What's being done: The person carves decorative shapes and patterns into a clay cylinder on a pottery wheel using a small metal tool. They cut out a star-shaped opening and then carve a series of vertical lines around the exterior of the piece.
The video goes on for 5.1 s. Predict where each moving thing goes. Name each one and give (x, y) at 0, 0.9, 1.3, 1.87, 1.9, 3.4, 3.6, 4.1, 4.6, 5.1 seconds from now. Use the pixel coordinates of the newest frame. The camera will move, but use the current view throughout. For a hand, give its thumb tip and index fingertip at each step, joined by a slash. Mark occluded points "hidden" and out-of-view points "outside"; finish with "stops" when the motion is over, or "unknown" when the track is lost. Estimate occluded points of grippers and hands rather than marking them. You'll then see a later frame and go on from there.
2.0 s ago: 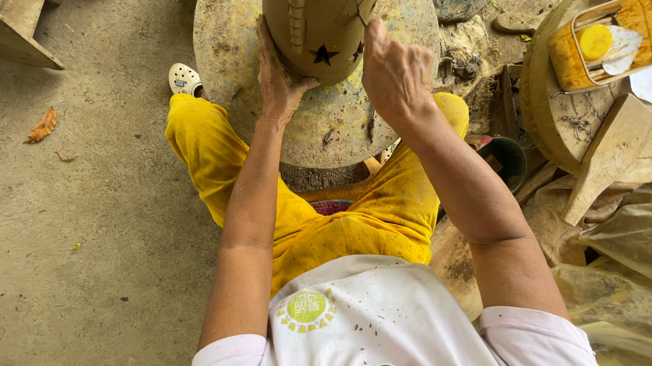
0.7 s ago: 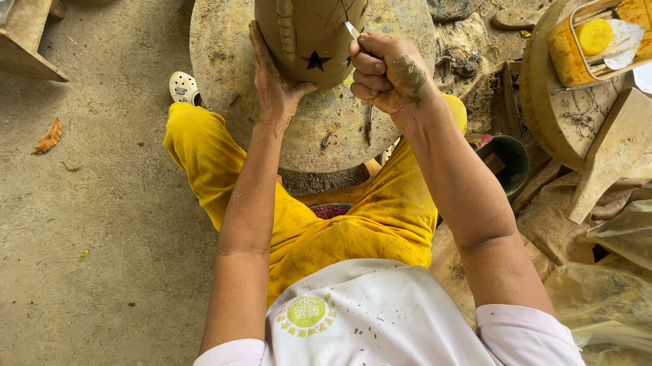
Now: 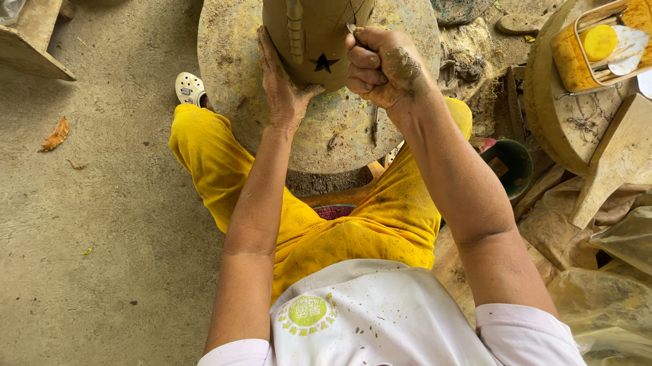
left hand: (329, 88)/(264, 33) (328, 86)/(267, 39) (331, 87)/(267, 43) (333, 85)/(267, 46) (333, 85)/(267, 46) (335, 84)/(268, 48) (333, 83)/(264, 41) stops
right hand: (362, 28)/(352, 42) (367, 43)/(359, 63) (365, 39)/(359, 62) (367, 33)/(360, 57) (367, 32)/(360, 56) (372, 40)/(373, 64) (365, 39)/(374, 61) (364, 39)/(369, 58) stops

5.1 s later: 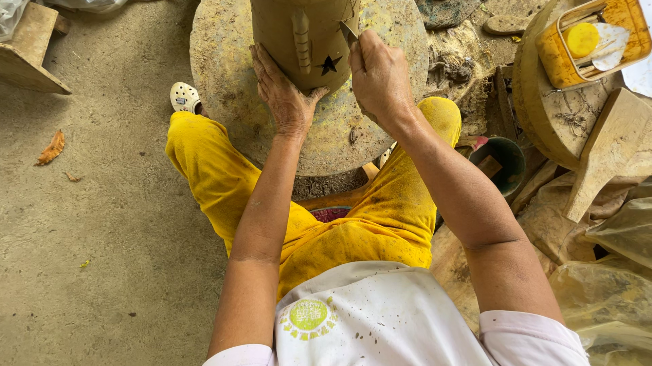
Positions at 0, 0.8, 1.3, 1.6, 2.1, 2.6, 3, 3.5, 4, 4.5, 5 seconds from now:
small metal carving knife: (349, 35) (343, 24) (355, 38) (351, 37) (350, 36) (338, 30) (333, 26) (340, 31) (358, 29) (353, 25) (353, 20)
right hand: (356, 42)/(360, 62) (347, 31)/(352, 39) (367, 44)/(360, 60) (364, 40)/(354, 55) (364, 40)/(353, 54) (348, 33)/(338, 45) (341, 26)/(331, 36) (348, 32)/(337, 44) (367, 32)/(358, 50) (364, 27)/(357, 49) (363, 22)/(355, 45)

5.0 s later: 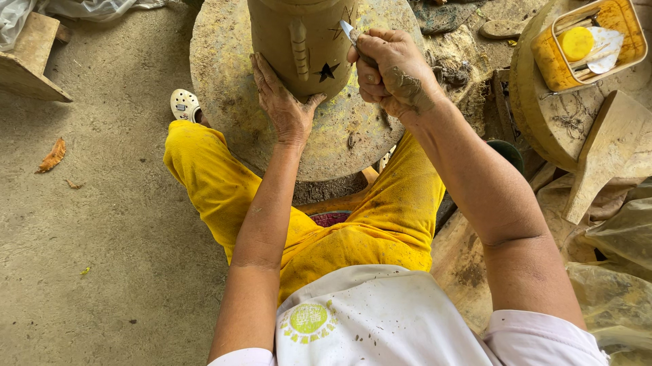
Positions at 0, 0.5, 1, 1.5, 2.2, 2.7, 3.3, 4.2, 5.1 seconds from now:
small metal carving knife: (350, 34) (347, 30) (339, 31) (345, 39) (384, 26) (372, 33) (377, 34) (373, 31) (358, 29)
left hand: (327, 95)/(260, 57) (325, 95)/(261, 57) (326, 95)/(261, 57) (326, 95)/(262, 55) (325, 97)/(267, 49) (325, 99)/(266, 46) stops
right hand: (360, 36)/(353, 58) (351, 31)/(350, 51) (339, 31)/(338, 50) (352, 39)/(345, 62) (394, 32)/(394, 56) (382, 43)/(387, 63) (386, 37)/(381, 59) (386, 30)/(377, 53) (360, 27)/(357, 48)

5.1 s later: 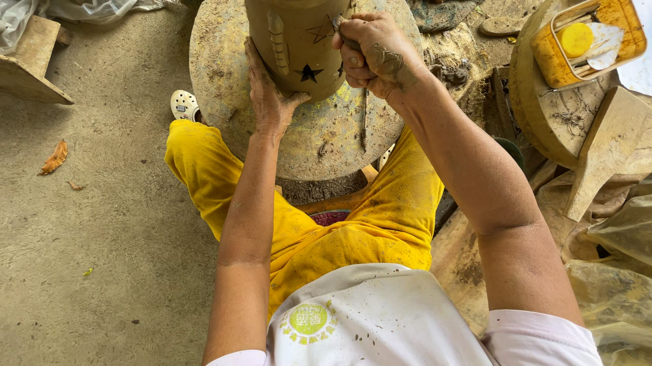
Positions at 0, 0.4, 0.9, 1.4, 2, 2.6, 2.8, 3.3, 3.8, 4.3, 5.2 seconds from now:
small metal carving knife: (340, 24) (359, 34) (344, 29) (341, 25) (342, 19) (349, 41) (351, 33) (344, 25) (342, 18) (335, 15) (347, 38)
right hand: (343, 23)/(340, 44) (366, 44)/(362, 65) (348, 44)/(358, 53) (348, 42)/(357, 47) (348, 33)/(359, 33) (360, 53)/(368, 62) (361, 43)/(366, 63) (350, 38)/(356, 56) (350, 25)/(357, 47) (340, 19)/(349, 40) (354, 47)/(362, 67)

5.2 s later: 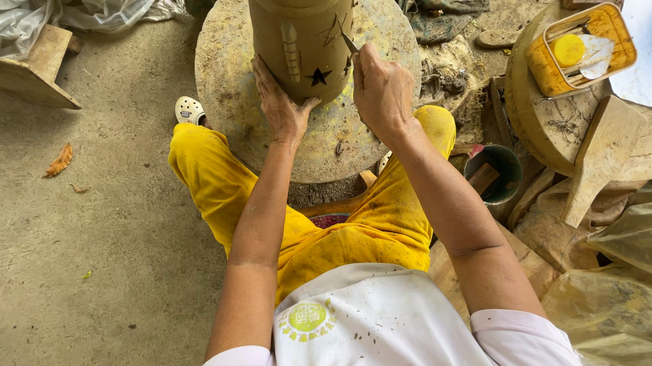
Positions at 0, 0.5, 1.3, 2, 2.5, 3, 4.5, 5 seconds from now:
small metal carving knife: (350, 45) (343, 36) (342, 39) (342, 31) (352, 46) (343, 39) (342, 33) (339, 26)
right hand: (357, 53)/(365, 73) (348, 42)/(355, 62) (349, 46)/(356, 66) (346, 36)/(353, 55) (357, 58)/(362, 77) (342, 50)/(348, 62) (346, 42)/(349, 60) (342, 28)/(347, 47)

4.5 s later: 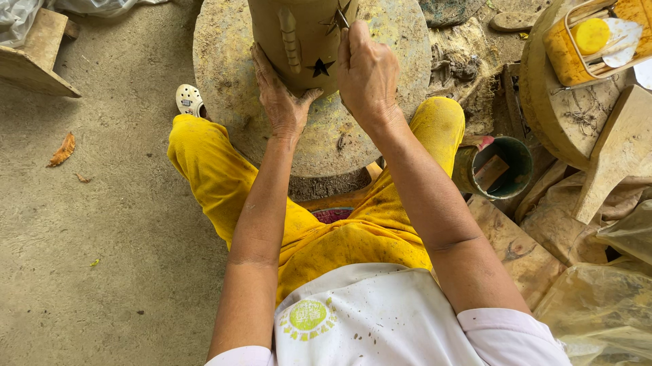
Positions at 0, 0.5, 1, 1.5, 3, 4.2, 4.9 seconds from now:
small metal carving knife: (342, 20) (339, 13) (350, 23) (346, 16) (340, 9) hidden (363, 72)
right hand: (346, 30)/(349, 50) (341, 16)/(347, 36) (359, 36)/(357, 56) (346, 24)/(346, 45) (340, 9)/(340, 37) (348, 26)/(353, 51) (372, 81)/(377, 98)

